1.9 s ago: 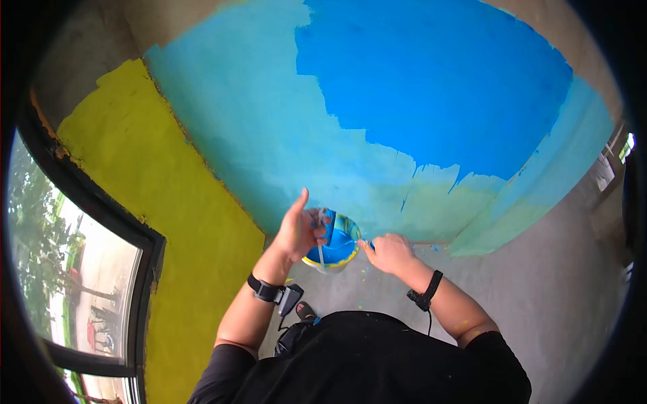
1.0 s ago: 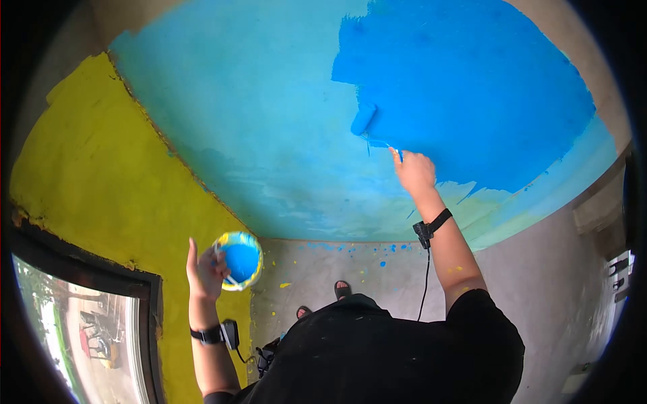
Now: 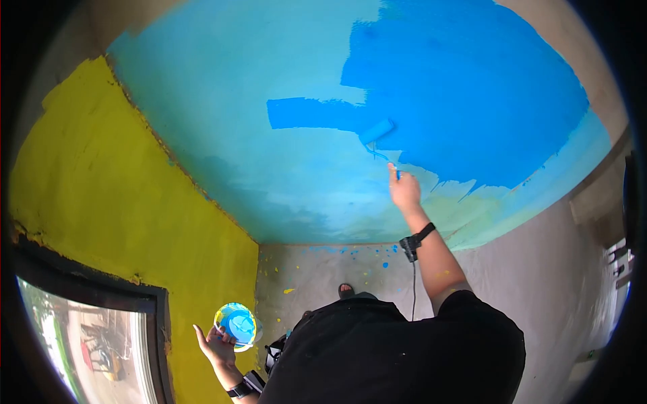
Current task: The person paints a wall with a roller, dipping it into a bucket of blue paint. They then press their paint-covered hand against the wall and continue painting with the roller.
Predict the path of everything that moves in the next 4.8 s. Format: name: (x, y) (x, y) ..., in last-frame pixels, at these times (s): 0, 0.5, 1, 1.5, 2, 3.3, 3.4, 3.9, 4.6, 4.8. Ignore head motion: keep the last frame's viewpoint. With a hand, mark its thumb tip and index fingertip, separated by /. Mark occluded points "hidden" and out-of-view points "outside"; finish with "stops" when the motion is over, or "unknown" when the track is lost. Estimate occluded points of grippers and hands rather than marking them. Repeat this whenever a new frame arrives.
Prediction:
small paint bucket with yellow-stained rim: (236, 326) (237, 330) (227, 353) (227, 340) (225, 348) (221, 352) (224, 352) (227, 348) (231, 345) (226, 342)
small blue paint roller: (377, 140) (341, 84) (357, 156) (373, 120) (388, 123) (413, 23) (414, 52) (388, 106) (386, 128) (377, 82)
left hand: (192, 325)/(219, 325) (192, 332)/(219, 331) (181, 349)/(208, 351) (183, 342)/(208, 345) (180, 342)/(208, 345) (184, 351)/(207, 349) (183, 349)/(206, 350) (183, 346)/(207, 349) (190, 345)/(215, 341) (187, 341)/(212, 340)
right hand: (390, 165)/(395, 183) (346, 115)/(350, 144) (356, 180)/(352, 203) (366, 144)/(363, 171) (381, 144)/(374, 169) (423, 43)/(409, 68) (416, 60)/(402, 85) (395, 118)/(382, 139) (384, 152)/(388, 150) (379, 114)/(378, 143)

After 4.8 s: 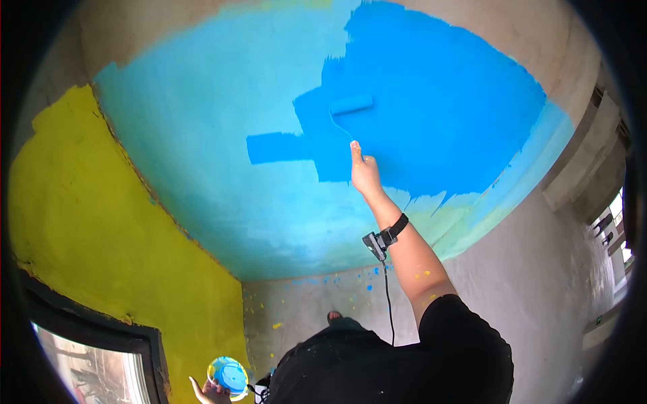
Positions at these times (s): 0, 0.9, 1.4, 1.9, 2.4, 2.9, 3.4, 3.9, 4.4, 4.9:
small paint bucket with yellow-stained rim: (228, 377) hidden hidden hidden outside outside outside outside outside outside
small blue paint roller: (348, 112) hidden hidden hidden (271, 22) (288, 155) (288, 140) (257, 78) (261, 118) (278, 179)

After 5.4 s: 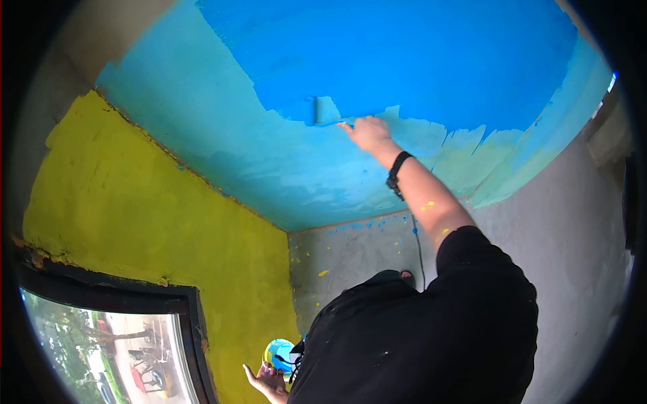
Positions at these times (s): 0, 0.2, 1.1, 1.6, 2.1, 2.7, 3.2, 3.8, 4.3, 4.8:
small paint bucket with yellow-stained rim: (281, 357) (287, 344) (375, 262) (402, 238) (388, 243) (370, 273) (362, 279) (376, 266) (358, 251) (300, 222)
small blue paint roller: (317, 116) (378, 113) (468, 162) (460, 189) (418, 223) (380, 268) (360, 277) (372, 266) (363, 245) (310, 198)
left hand: (242, 364)/(265, 363) (249, 349)/(272, 351) (334, 251)/(343, 271) (375, 211)/(385, 229) (376, 221)/(384, 227) (336, 257)/(360, 260) (327, 268)/(350, 266) (359, 235)/(374, 245) (322, 211)/(347, 225) (233, 162)/(276, 177)
right hand: (340, 124)/(363, 136) (398, 124)/(419, 137) (481, 181)/(487, 191) (480, 215)/(487, 226) (450, 240)/(460, 243) (414, 260)/(430, 253) (384, 268)/(388, 263) (388, 258)/(385, 254) (394, 241)/(402, 234) (356, 191)/(368, 185)

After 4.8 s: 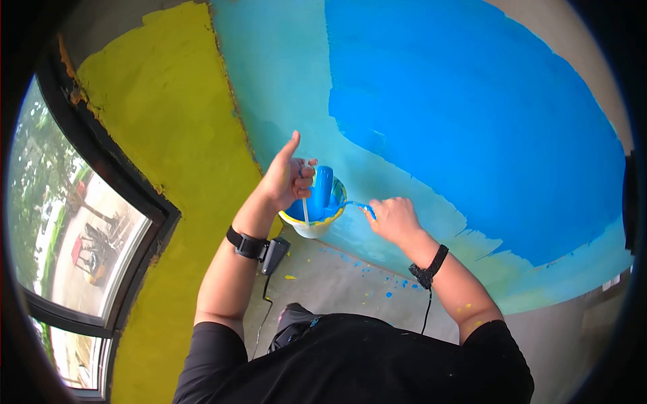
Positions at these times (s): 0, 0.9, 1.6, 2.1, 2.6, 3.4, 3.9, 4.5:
small paint bucket with yellow-stained rim: (313, 205) (233, 143) (227, 188) (241, 223) (267, 258) (265, 265) (261, 264) (256, 265)
small blue paint roller: (330, 194) (302, 106) (336, 154) (382, 186) (421, 209) (456, 234) (456, 239) (437, 229)
left hand: (294, 132)/(317, 163) (220, 97)/(242, 117) (201, 155)/(223, 171) (198, 185)/(223, 201) (216, 221)/(244, 235) (215, 227)/(241, 242) (219, 226)/(240, 242) (211, 225)/(234, 243)
right hand: (366, 211)/(378, 213) (323, 124)/(332, 127) (350, 176)/(357, 185) (397, 208)/(403, 215) (428, 232)/(430, 245) (444, 252)/(437, 256) (444, 253)/(438, 257) (422, 238)/(412, 240)

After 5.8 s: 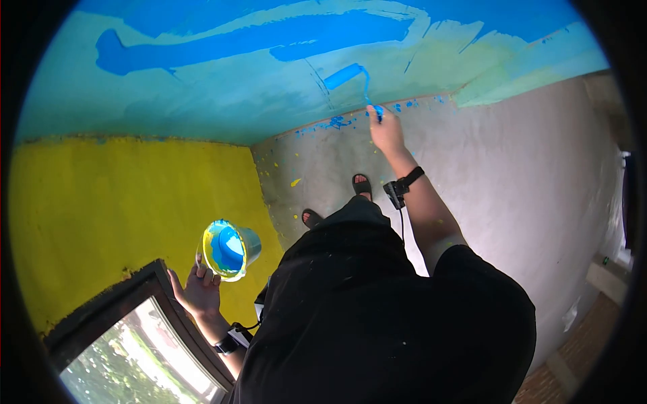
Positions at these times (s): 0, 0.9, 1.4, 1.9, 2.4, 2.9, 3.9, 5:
small paint bucket with yellow-stained rim: (229, 249) (215, 278) (217, 292) (208, 286) (204, 284) (207, 296) (209, 301) (212, 299)
small blue paint roller: (352, 79) (239, 49) (126, 97) (176, 59) (134, 38) (134, 38) (85, 23) hidden
left hand: (168, 270)/(198, 256) (187, 296)/(203, 284) (194, 307)/(208, 297) (185, 300)/(199, 291) (179, 298)/(193, 290) (182, 304)/(195, 298) (189, 308)/(201, 300) (194, 306)/(204, 299)
right hand: (369, 107)/(371, 111) (271, 57)/(286, 61) (149, 89)/(164, 87) (200, 62)/(217, 60) (162, 50)/(177, 57) (157, 50)/(169, 65) (101, 36)/(121, 41) unknown

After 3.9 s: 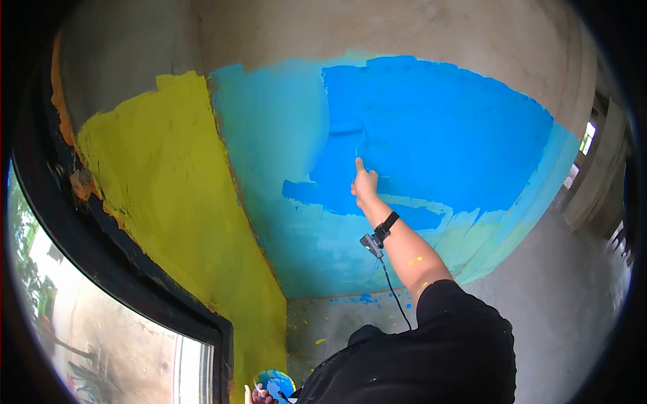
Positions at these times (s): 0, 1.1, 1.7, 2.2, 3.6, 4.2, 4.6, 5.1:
small paint bucket with yellow-stained rim: (274, 387) (276, 387) (275, 386) (276, 384) (270, 393) (272, 400) stops
small blue paint roller: (350, 133) (317, 84) (310, 167) (292, 111) (278, 163) (249, 101) (256, 157) (239, 122)
left hand: (245, 386)/(259, 385) (248, 387)/(262, 386) (247, 383)/(260, 384) (253, 384)/(263, 383) (256, 394)/(263, 394) (254, 401)/(269, 398) outside/(266, 399) outside/(265, 400)
right hand: (357, 154)/(358, 168) (326, 113)/(321, 134) (316, 187)/(314, 205) (296, 138)/(295, 160) (282, 186)/(281, 206) (252, 129)/(252, 150) (260, 181)/(261, 196) (243, 143)/(247, 162)

